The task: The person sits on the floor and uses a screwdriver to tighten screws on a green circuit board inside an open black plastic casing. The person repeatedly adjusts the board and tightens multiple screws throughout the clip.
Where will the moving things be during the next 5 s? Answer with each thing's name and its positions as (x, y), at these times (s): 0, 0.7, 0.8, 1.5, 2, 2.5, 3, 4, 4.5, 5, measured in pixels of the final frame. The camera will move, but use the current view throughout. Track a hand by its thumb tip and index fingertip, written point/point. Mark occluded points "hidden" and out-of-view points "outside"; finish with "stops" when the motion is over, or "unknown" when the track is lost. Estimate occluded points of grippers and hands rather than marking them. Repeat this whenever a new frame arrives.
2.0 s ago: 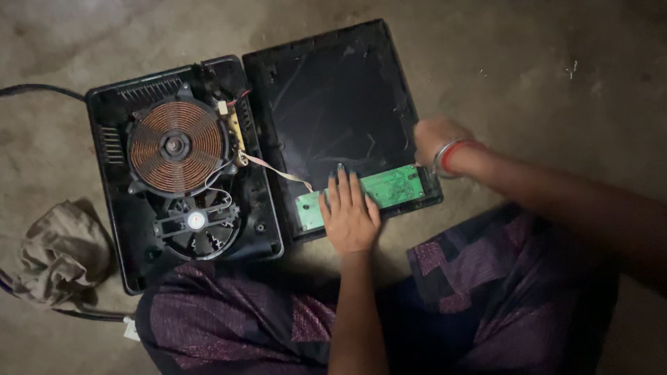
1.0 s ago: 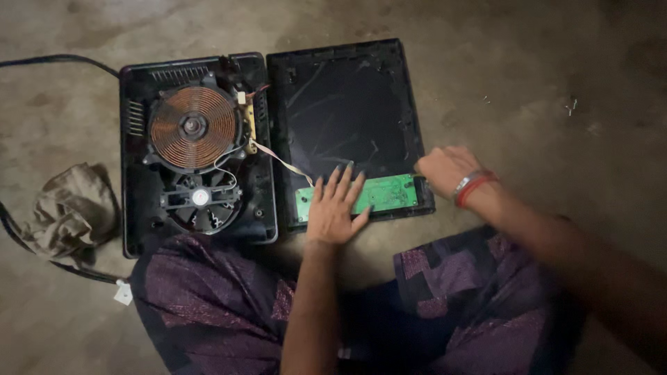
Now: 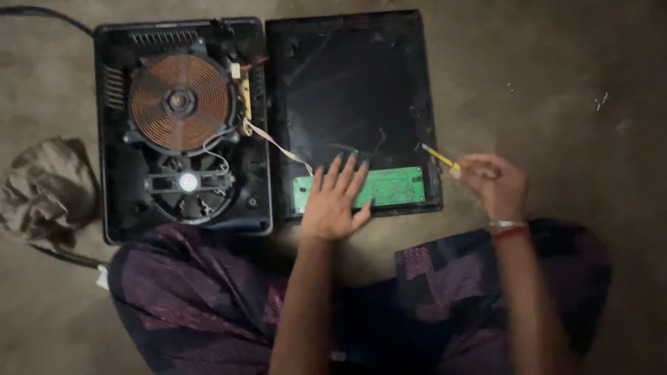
yellow-handled screwdriver: (454, 165) (457, 168) (459, 167) (456, 163) (455, 164) (445, 171) (424, 164) (432, 168) (438, 166) (428, 166)
right hand: (456, 171)/(464, 158) (450, 167)/(462, 146) (450, 169)/(463, 149) (451, 165)/(459, 153) (452, 164)/(458, 154) (439, 176)/(435, 167) (422, 161)/(439, 167) (446, 177)/(444, 171) (431, 159)/(437, 164) (435, 168)/(437, 163)

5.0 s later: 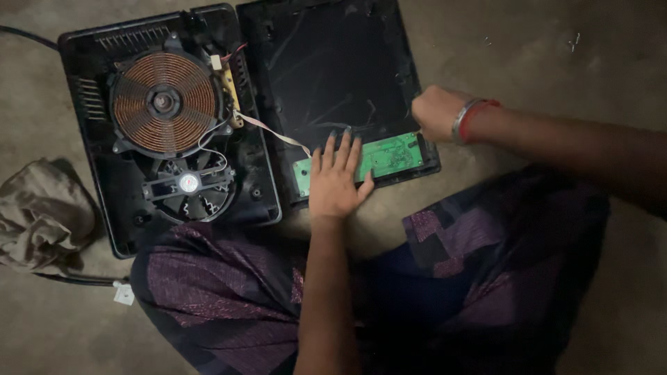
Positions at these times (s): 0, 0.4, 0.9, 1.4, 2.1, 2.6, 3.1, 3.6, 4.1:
yellow-handled screwdriver: (421, 129) (419, 132) (430, 125) (433, 126) (426, 128) (434, 124) (430, 124) (426, 129) (439, 132)
right hand: (429, 130)/(430, 125) (445, 133)/(441, 137) (432, 116)/(438, 119) (445, 127)/(450, 127) (431, 115)/(431, 109) (447, 124)/(445, 119) (431, 123)/(449, 120) (435, 123)/(437, 114) (439, 140)/(452, 138)

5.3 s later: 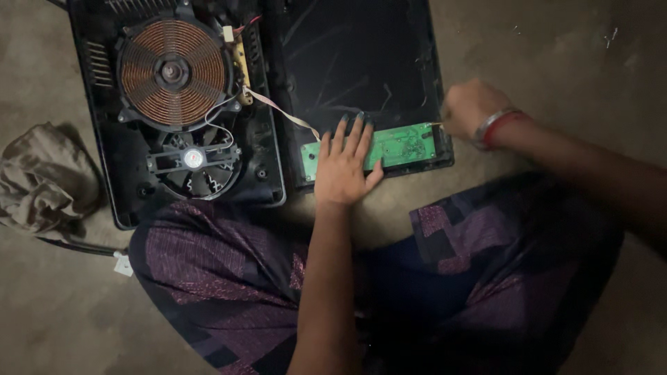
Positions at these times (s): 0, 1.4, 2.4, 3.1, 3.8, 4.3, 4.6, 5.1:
yellow-handled screwdriver: (443, 124) (469, 107) (462, 111) (461, 113) (460, 114) (439, 115) (440, 115) hidden
left hand: (380, 161)/(368, 123) (374, 169)/(362, 135) (373, 170)/(362, 136) (374, 168)/(362, 135) (373, 165)/(362, 131) (374, 160)/(362, 123) stops
right hand: (448, 124)/(455, 121) (460, 101)/(477, 92) (453, 105)/(470, 96) (450, 108)/(464, 101) (454, 111)/(457, 109) (445, 111)/(447, 112) (450, 116)/(452, 110) (452, 126)/(450, 119)

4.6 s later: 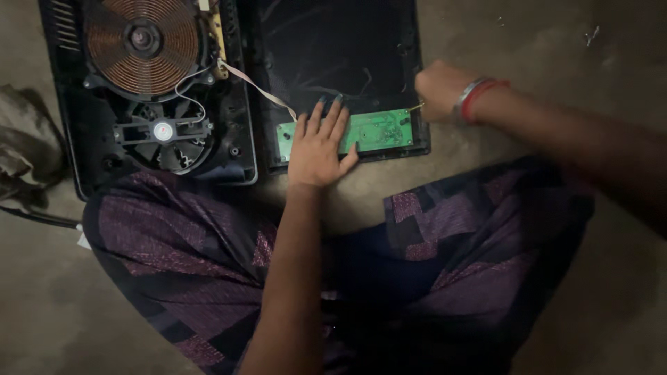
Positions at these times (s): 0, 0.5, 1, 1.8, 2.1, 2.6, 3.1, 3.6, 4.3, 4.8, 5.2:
yellow-handled screwdriver: (422, 105) hidden hidden hidden hidden hidden hidden hidden (423, 91) (430, 82) (416, 82)
left hand: (355, 146)/(344, 107) (356, 144)/(345, 106) (370, 153)/(350, 102) (367, 160)/(351, 98) (370, 159)/(347, 97) (303, 72)/outside (320, 61)/outside (334, 119)/(314, 70) (335, 110)/(315, 62) stops
right hand: (431, 106)/(434, 100) (432, 115)/(430, 109) (422, 117)/(419, 107) (421, 105)/(421, 99) (421, 96)/(419, 89) (419, 95)/(418, 90) (405, 95)/(403, 88) (412, 91)/(411, 87) (417, 93)/(418, 71) (423, 72)/(439, 68) (415, 75)/(423, 70)

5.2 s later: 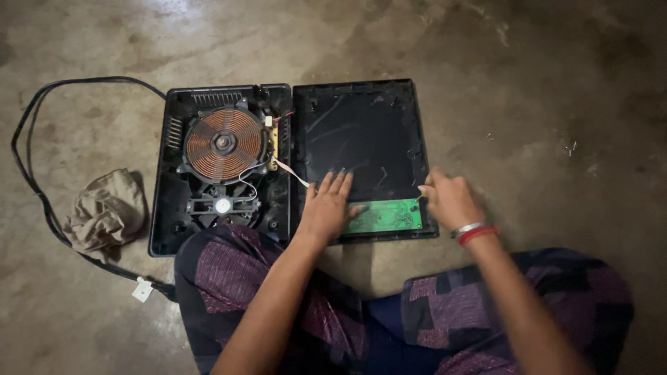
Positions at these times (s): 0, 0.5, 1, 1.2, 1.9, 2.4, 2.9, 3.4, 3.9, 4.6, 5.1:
yellow-handled screwdriver: (425, 193) (445, 195) (464, 198) (456, 196) (447, 204) (446, 206) (445, 205) (430, 203) (432, 199) stops
right hand: (424, 188)/(430, 185) (436, 191)/(448, 189) (471, 183)/(477, 204) (470, 191)/(470, 204) (449, 200)/(460, 203) (448, 200)/(458, 202) (444, 201)/(452, 201) (428, 203)/(445, 200) (431, 190)/(440, 181) (442, 203)/(440, 198) (439, 194)/(443, 193)

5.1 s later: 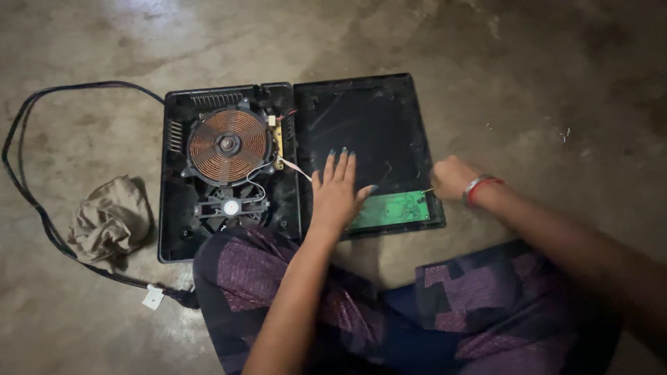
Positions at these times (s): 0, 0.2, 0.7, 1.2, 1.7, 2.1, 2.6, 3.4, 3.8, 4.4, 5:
right hand: (437, 182)/(440, 181) (439, 187)/(450, 184) (433, 191)/(442, 181) (430, 188)/(432, 189) (440, 186)/(451, 182) (440, 193)/(454, 183) (432, 180)/(435, 174) (443, 177)/(451, 184) (437, 187)/(443, 191) (435, 186)/(440, 179) (445, 193)/(444, 189)

